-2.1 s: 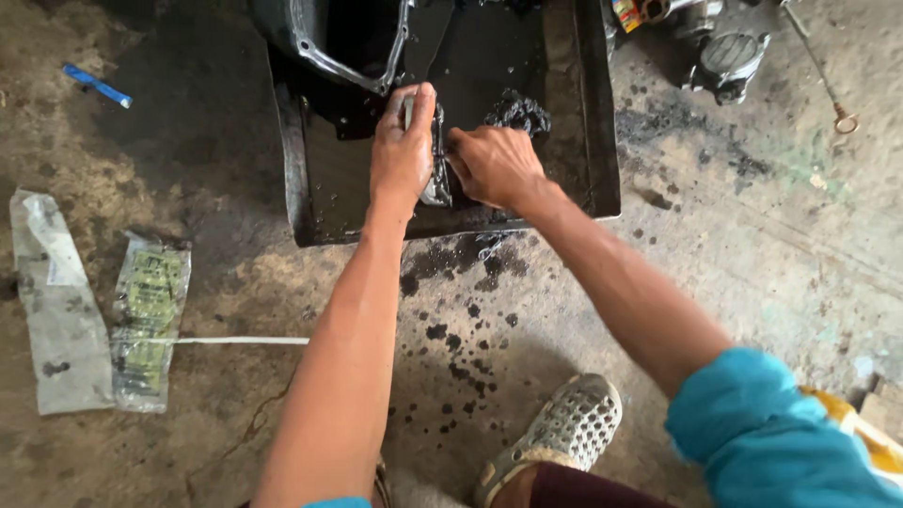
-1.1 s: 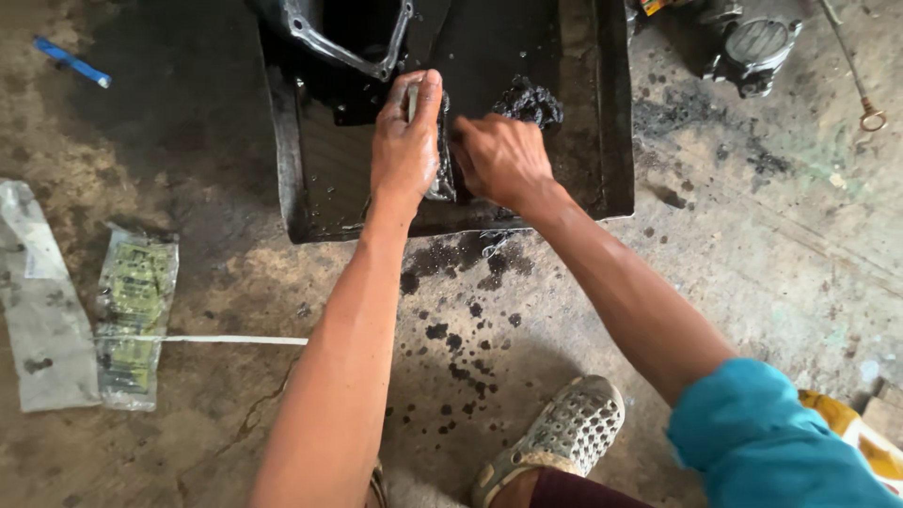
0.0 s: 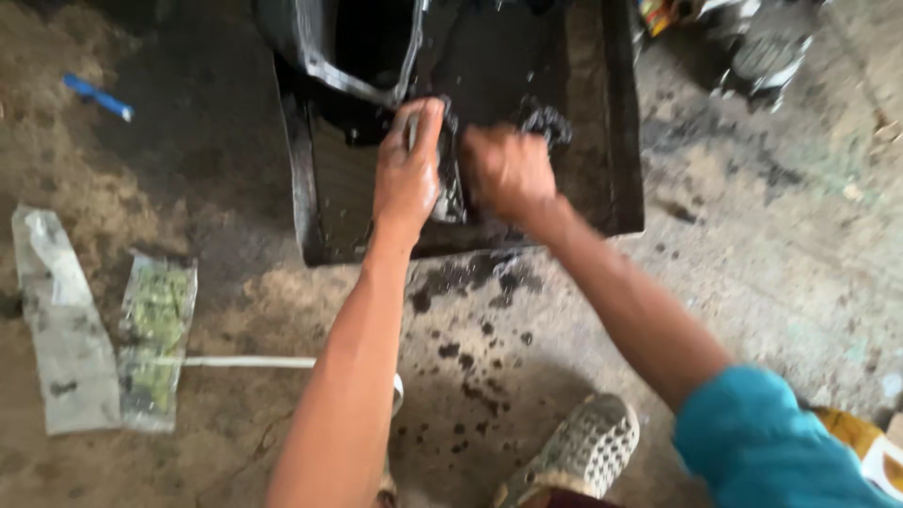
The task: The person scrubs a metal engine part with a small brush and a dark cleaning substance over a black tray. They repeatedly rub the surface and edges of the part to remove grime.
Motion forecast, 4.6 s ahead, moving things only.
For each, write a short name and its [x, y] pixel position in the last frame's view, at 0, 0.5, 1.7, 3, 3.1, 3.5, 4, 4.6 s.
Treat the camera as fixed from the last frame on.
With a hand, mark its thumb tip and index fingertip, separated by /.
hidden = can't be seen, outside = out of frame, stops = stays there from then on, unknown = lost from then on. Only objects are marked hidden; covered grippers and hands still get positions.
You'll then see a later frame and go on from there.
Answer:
small flat black scrubbing pad: [465, 149] [467, 143] [465, 148] hidden hidden hidden hidden [467, 174]
left hand: [433, 109]/[444, 105] [423, 114]/[421, 113] [420, 140]/[416, 109] [425, 136]/[417, 111] [422, 140]/[418, 113] [424, 133]/[416, 105] [423, 137]/[418, 112] [433, 132]/[424, 111]
right hand: [465, 154]/[472, 141] [466, 148]/[474, 133] [466, 172]/[480, 167] [465, 188]/[473, 175] [465, 169]/[477, 161] [466, 166]/[476, 154] [464, 174]/[483, 174] [470, 186]/[487, 177]

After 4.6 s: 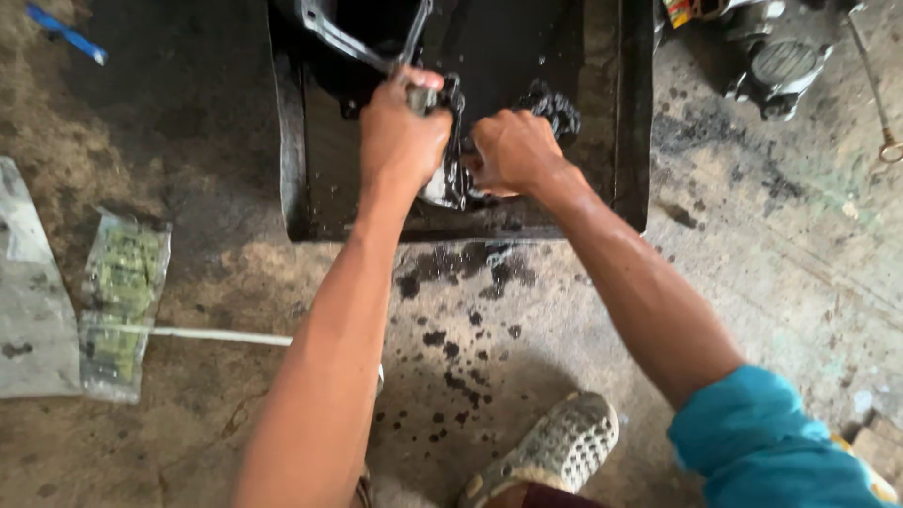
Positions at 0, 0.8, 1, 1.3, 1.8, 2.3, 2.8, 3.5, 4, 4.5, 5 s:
dark stringy cleaning rag: [550, 110] [550, 110] [550, 110] [550, 110] [550, 110] [477, 111] [469, 146] [465, 160] [516, 68] [514, 76] [514, 76]
small flat black scrubbing pad: [470, 159] [466, 170] [474, 162] [467, 164] [501, 163] hidden hidden hidden [506, 193] [514, 169] [525, 155]
left hand: [439, 112]/[430, 87] [434, 113]/[429, 84] [439, 113]/[432, 89] [443, 102]/[434, 78] [438, 108]/[426, 87] [429, 114]/[425, 86] [437, 111]/[430, 87] [438, 116]/[430, 94] [430, 115]/[428, 92] [422, 119]/[422, 91] [439, 160]/[424, 129]
right hand: [472, 173]/[491, 164] [463, 184]/[490, 177] [471, 174]/[492, 162] [469, 176]/[484, 169] [485, 189]/[499, 163] [483, 129]/[478, 102] [468, 152]/[469, 143] [460, 171]/[464, 165] [512, 152]/[506, 106] [500, 163]/[496, 141] [529, 152]/[531, 139]

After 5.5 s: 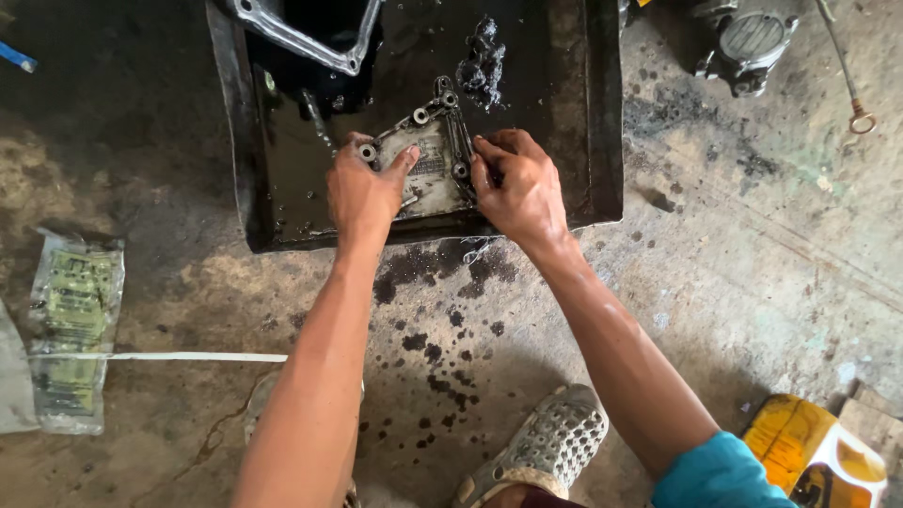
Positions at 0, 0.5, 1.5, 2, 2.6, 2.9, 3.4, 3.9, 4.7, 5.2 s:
small silver metal engine cover: [426, 162] [427, 160] [426, 160] [432, 157] [435, 147] [439, 148] [442, 152] [447, 153] [461, 147] [480, 134]
small flat black scrubbing pad: [487, 165] [473, 154] [466, 118] [477, 156] [461, 119] [464, 119] [507, 125] [481, 114] [490, 160] [493, 148]
left hand: [413, 155]/[357, 146] [424, 148]/[373, 140] [417, 148]/[374, 140] [420, 147]/[371, 132] [428, 143]/[384, 136] [428, 140]/[385, 133] [423, 141]/[376, 127] [426, 139]/[381, 128] [438, 123]/[415, 124] [439, 87]/[421, 58]
right hand: [477, 157]/[480, 139] [468, 142]/[470, 128] [463, 118]/[463, 112] [473, 150]/[474, 130] [467, 126]/[465, 114] [469, 123]/[467, 113] [493, 134]/[496, 115] [482, 123]/[471, 109] [502, 176]/[494, 165] [496, 159]/[492, 144]

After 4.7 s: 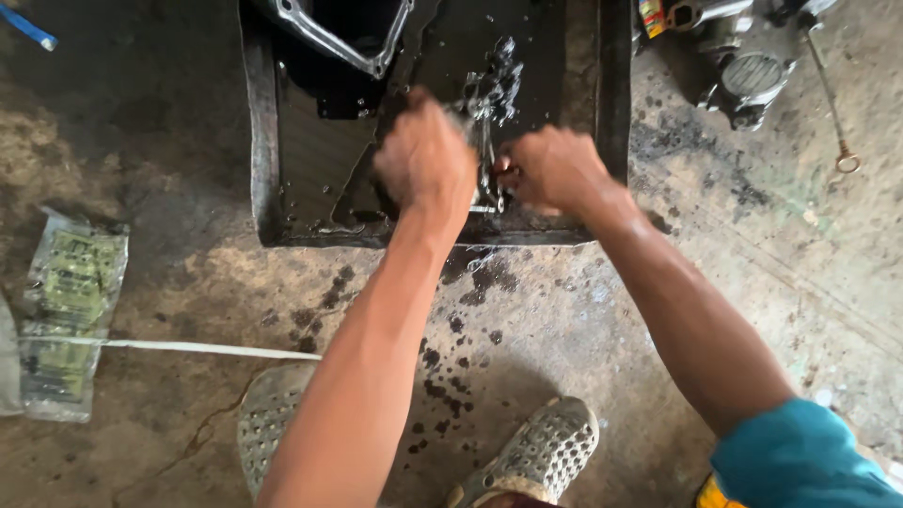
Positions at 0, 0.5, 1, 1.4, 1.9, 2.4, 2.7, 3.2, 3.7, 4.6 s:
small silver metal engine cover: [477, 155] [496, 144] [501, 143] [504, 139] [503, 141] [504, 140] [509, 141] [503, 138] [451, 149] [476, 169]
small flat black scrubbing pad: [504, 169] [506, 158] [508, 158] [512, 127] [509, 147] [509, 146] [518, 143] [514, 166] [541, 151] [564, 136]
left hand: [456, 130]/[434, 130] [460, 96]/[445, 66] [463, 97]/[452, 79] [468, 92]/[452, 72] [466, 101]/[453, 77] [465, 91]/[452, 70] [473, 99]/[459, 80] [470, 103]/[451, 73] [425, 138]/[379, 140] [491, 202]/[464, 104]
right hand: [513, 186]/[505, 175] [508, 169]/[505, 155] [513, 174]/[514, 156] [516, 140]/[511, 127] [521, 165]/[525, 155] [517, 162]/[522, 156] [519, 156]/[519, 144] [520, 178]/[526, 169] [547, 165]/[547, 149] [546, 136]/[553, 123]

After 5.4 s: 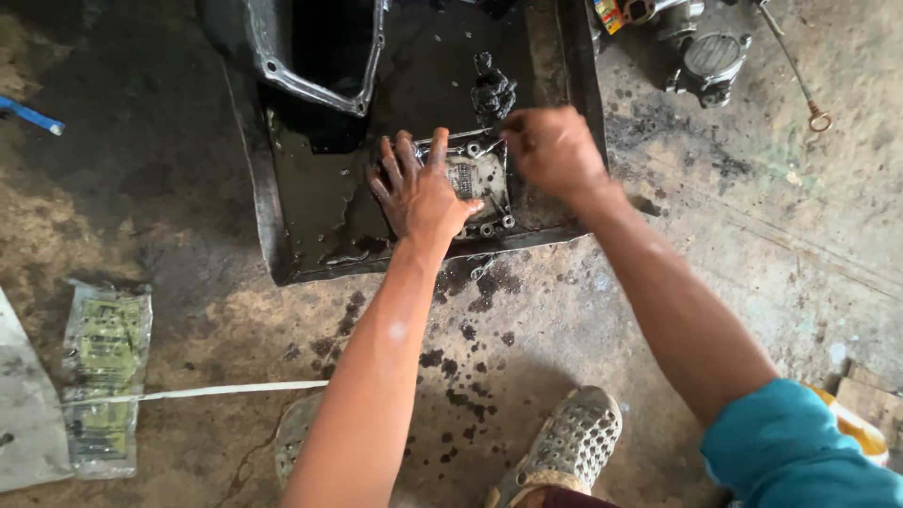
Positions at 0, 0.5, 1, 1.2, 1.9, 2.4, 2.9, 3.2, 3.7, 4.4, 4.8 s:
small silver metal engine cover: [463, 181] [459, 181] [463, 184] [458, 184] [463, 183] [463, 181] [450, 182] [453, 183] [450, 183] [444, 184] [453, 181]
small flat black scrubbing pad: [509, 130] [510, 129] [538, 131] [520, 132] [505, 129] [510, 118] [457, 150] [484, 136] [491, 140] [478, 153] [501, 140]
left hand: [482, 209]/[440, 128] [477, 206]/[437, 126] [484, 209]/[441, 128] [476, 209]/[434, 129] [481, 206]/[439, 128] [479, 206]/[437, 125] [483, 206]/[398, 123] stops
right hand: [509, 132]/[504, 129] [498, 136]/[503, 123] [513, 127]/[514, 136] [505, 134]/[510, 133] [506, 129]/[517, 135] [503, 124]/[509, 130] [464, 153]/[446, 148] [465, 139]/[470, 143] [472, 137]/[481, 142] [462, 145]/[468, 144] [480, 135]/[495, 159]

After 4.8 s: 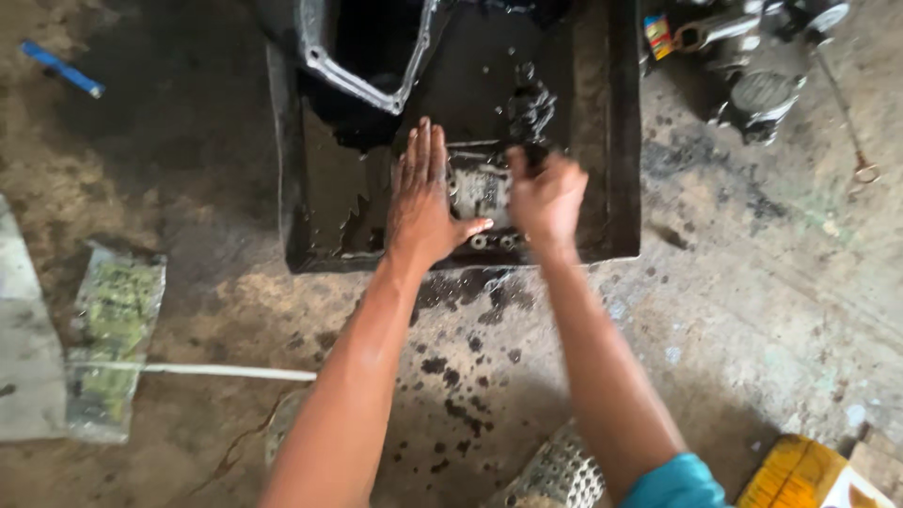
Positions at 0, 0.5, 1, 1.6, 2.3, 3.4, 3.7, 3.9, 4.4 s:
small silver metal engine cover: [478, 193] [479, 194] [465, 193] [464, 192] [460, 194] [460, 196] [469, 199] [472, 196] [474, 194]
small flat black scrubbing pad: [532, 157] [528, 159] [503, 174] [502, 175] [498, 177] [488, 170] [471, 142] stops
left hand: [489, 227]/[429, 124] [481, 211]/[432, 127] [473, 200]/[428, 123] [482, 205]/[431, 127] [479, 206]/[429, 127] [467, 246]/[421, 131] [467, 220]/[427, 130] stops
right hand: [512, 150]/[523, 176] [509, 160]/[511, 158] [485, 167]/[490, 162] [494, 171]/[494, 179] [485, 174]/[488, 184] [468, 172]/[473, 181] [460, 147]/[465, 134] [470, 141]/[472, 125] [465, 143]/[466, 132]

